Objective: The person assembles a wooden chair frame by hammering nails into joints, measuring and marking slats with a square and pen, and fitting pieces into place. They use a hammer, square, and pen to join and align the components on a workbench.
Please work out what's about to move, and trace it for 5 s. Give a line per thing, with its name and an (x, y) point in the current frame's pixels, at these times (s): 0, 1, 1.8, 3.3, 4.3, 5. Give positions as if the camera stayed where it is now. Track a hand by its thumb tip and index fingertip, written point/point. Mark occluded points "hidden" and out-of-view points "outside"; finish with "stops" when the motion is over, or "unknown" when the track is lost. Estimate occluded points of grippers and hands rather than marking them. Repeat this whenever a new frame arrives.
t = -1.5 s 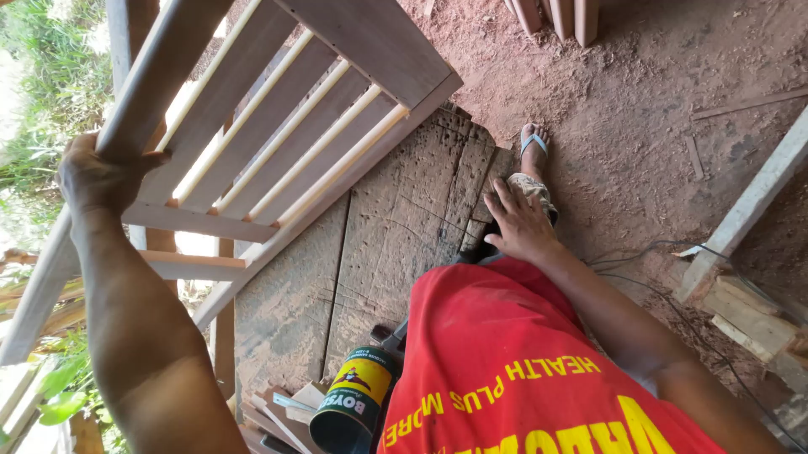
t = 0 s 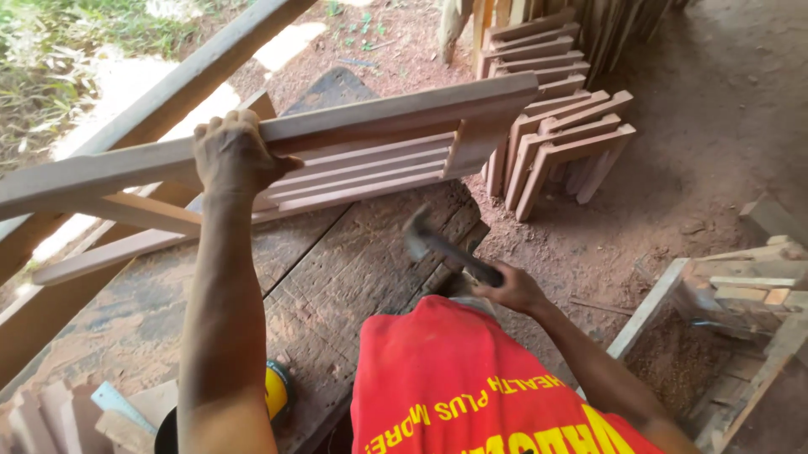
slatted wooden chair back frame: (297, 170) (309, 153) (302, 159) (329, 165) (345, 236) (341, 233)
claw hammer: (452, 252) (587, 112) (574, 99) (611, 219) (607, 267) (603, 296)
short wooden cross rail: (141, 213) (141, 183) (147, 189) hidden hidden (218, 181)
left hand: (295, 165)/(256, 137) (447, 92)/(424, 105) (442, 94)/(423, 107) (416, 163)/(407, 161) (414, 301)/(423, 301) (445, 264)/(435, 278)
right hand: (471, 294)/(483, 276) (589, 127)/(591, 77) (587, 121)/(583, 73) (602, 221)/(608, 199) (599, 269)/(599, 266) (591, 296)/(591, 290)

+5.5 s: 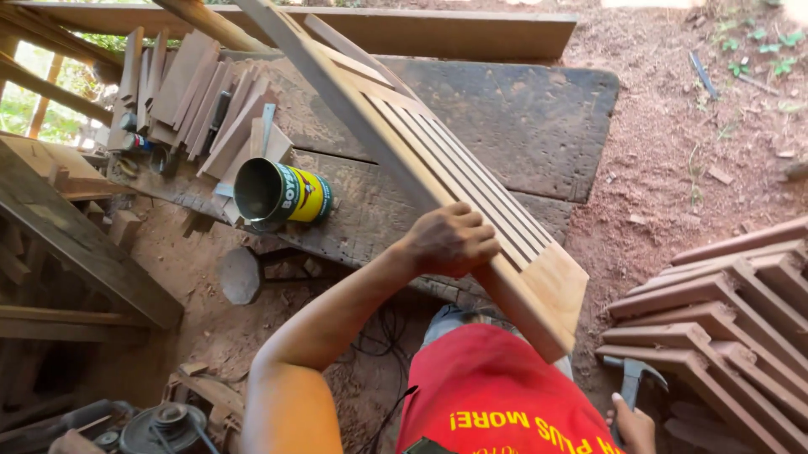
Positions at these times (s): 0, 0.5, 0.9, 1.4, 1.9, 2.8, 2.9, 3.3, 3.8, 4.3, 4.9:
slatted wooden chair back frame: (417, 151) (504, 137) (521, 69) (518, 70) (483, 169) (510, 191) (514, 191) (507, 189) (528, 187) (517, 154) (496, 142)
claw hammer: (629, 393) (611, 383) (533, 290) (575, 307) (682, 415) (621, 386) (623, 386) (620, 394) (680, 396) (674, 326) (494, 189)
short wooden cross rail: (351, 66) (364, 33) outside outside (388, 72) (418, 123) (422, 125) (417, 124) (435, 121) (412, 104) (355, 112)
left hand: (491, 249)/(481, 246) (503, 91)/(489, 90) outside outside (337, 114)/(368, 111) (383, 190)/(407, 204) (394, 198)/(411, 212) (394, 164)/(393, 155) (407, 214)/(413, 180) (402, 187)/(399, 164) (353, 224)/(348, 208)
right hand: (618, 395)/(610, 412) (598, 383)/(586, 402) (511, 309)/(507, 320) (551, 323)/(546, 328) outside/(671, 402) (610, 369)/(611, 379) (611, 369)/(614, 380) (609, 372)/(607, 388) (645, 400)/(647, 422) (662, 313)/(662, 321) (472, 192)/(498, 190)

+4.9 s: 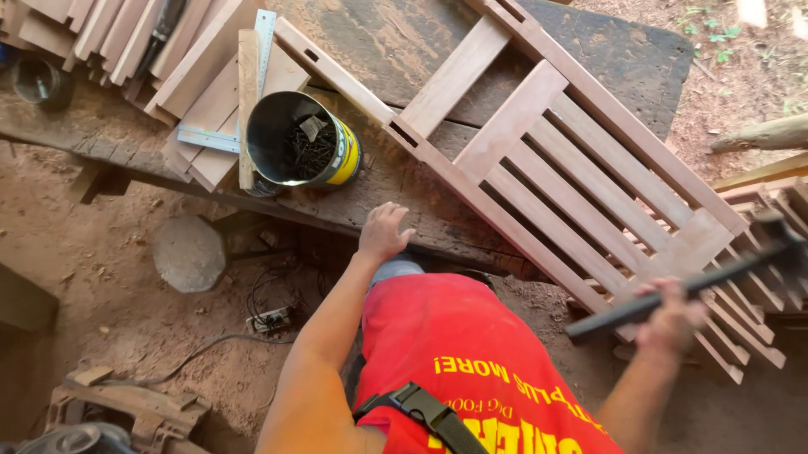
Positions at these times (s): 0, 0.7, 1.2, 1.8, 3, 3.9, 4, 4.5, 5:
slatted wooden chair back frame: (549, 161) (549, 161) (549, 161) (549, 161) (549, 161) (549, 161) (549, 161) (556, 209) (591, 237)
claw hammer: (701, 284) (460, 232) (449, 227) (424, 231) (423, 222) (490, 157) (509, 156) (563, 270) (559, 269)
green and yellow can of nails: (303, 140) (325, 179) (277, 199) (207, 172) (40, 147) (103, 168) stops
short wooden cross rail: (456, 76) (456, 76) (456, 76) (456, 76) (456, 76) (456, 76) (456, 76) (499, 115) (528, 163)
left hand: (411, 232)/(405, 210) (326, 219)/(325, 223) (292, 234)/(275, 229) (246, 215)/(221, 216) (82, 152)/(74, 157) (361, 172)/(345, 153) (389, 190)/(386, 151) (409, 173)/(418, 164) (445, 248)/(456, 229)
right hand: (670, 277)/(689, 279) (448, 264)/(460, 258) (433, 245)/(446, 234) (459, 227)/(470, 221) (398, 224)/(404, 222) (477, 173)/(494, 156) (492, 169)/(508, 157) (545, 275)/(555, 272) (545, 278)/(557, 270)

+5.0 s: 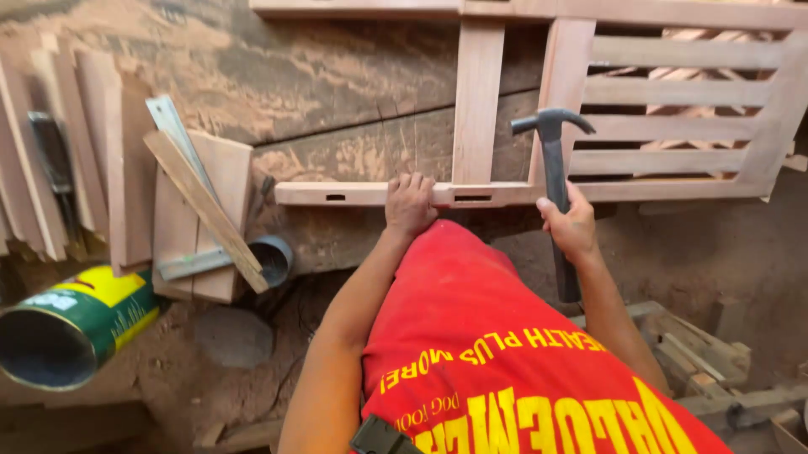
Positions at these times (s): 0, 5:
claw hammer: (554, 183) (327, 150)
short wooden cross rail: (477, 101) (448, 108)
right hand: (542, 200)/(553, 182) (438, 153)/(482, 124)

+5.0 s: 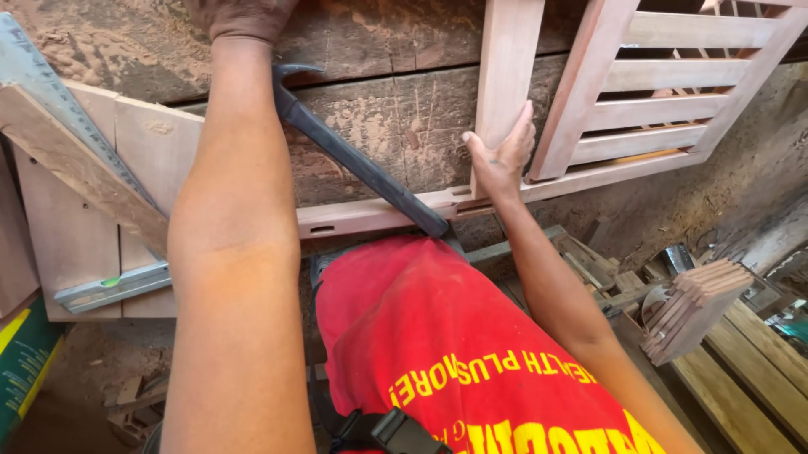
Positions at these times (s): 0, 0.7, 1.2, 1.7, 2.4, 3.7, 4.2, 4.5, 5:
slatted wooden chair back frame: hidden hidden (588, 84) (580, 68) (599, 32) stops
short wooden cross rail: (505, 88) (481, 95) (491, 114) (417, 77) (430, 54) (568, 102) (618, 2) (611, 0) (608, 35)
right hand: (467, 133)/(529, 103) (439, 141)/(508, 120) (463, 168)/(521, 140) (452, 165)/(482, 126) (456, 159)/(487, 128) (561, 221)/(551, 188) (586, 131)/(598, 95) (578, 125)/(579, 102) (601, 154)/(603, 140)

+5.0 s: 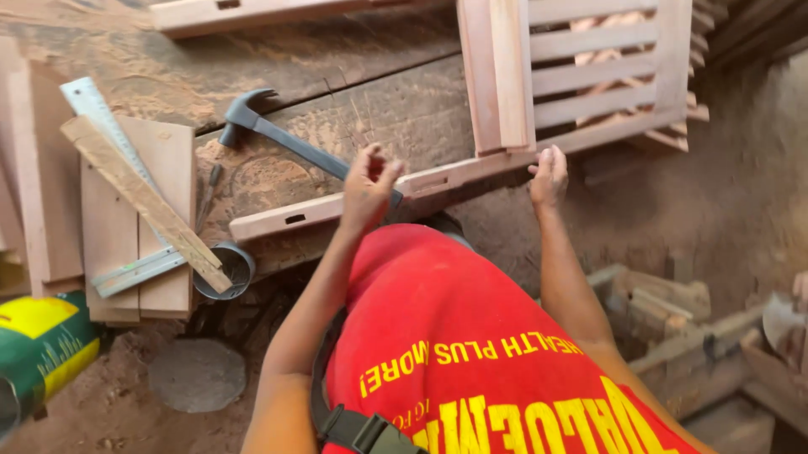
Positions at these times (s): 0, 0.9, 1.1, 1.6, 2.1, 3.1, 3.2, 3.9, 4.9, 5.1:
short wooden cross rail: (511, 69) (511, 69) (511, 69) (517, 62) (519, 67) (514, 55) (515, 53) (509, 62) (487, 77) (487, 77)
left hand: (406, 167)/(388, 148) (354, 70)/(343, 60) (372, 69)/(357, 53) (370, 70)/(357, 53) (369, 68)/(356, 51) (369, 65)/(357, 50) (370, 65)/(357, 48) (368, 54)/(356, 41) (358, 227)/(362, 222) (331, 231)/(330, 226)

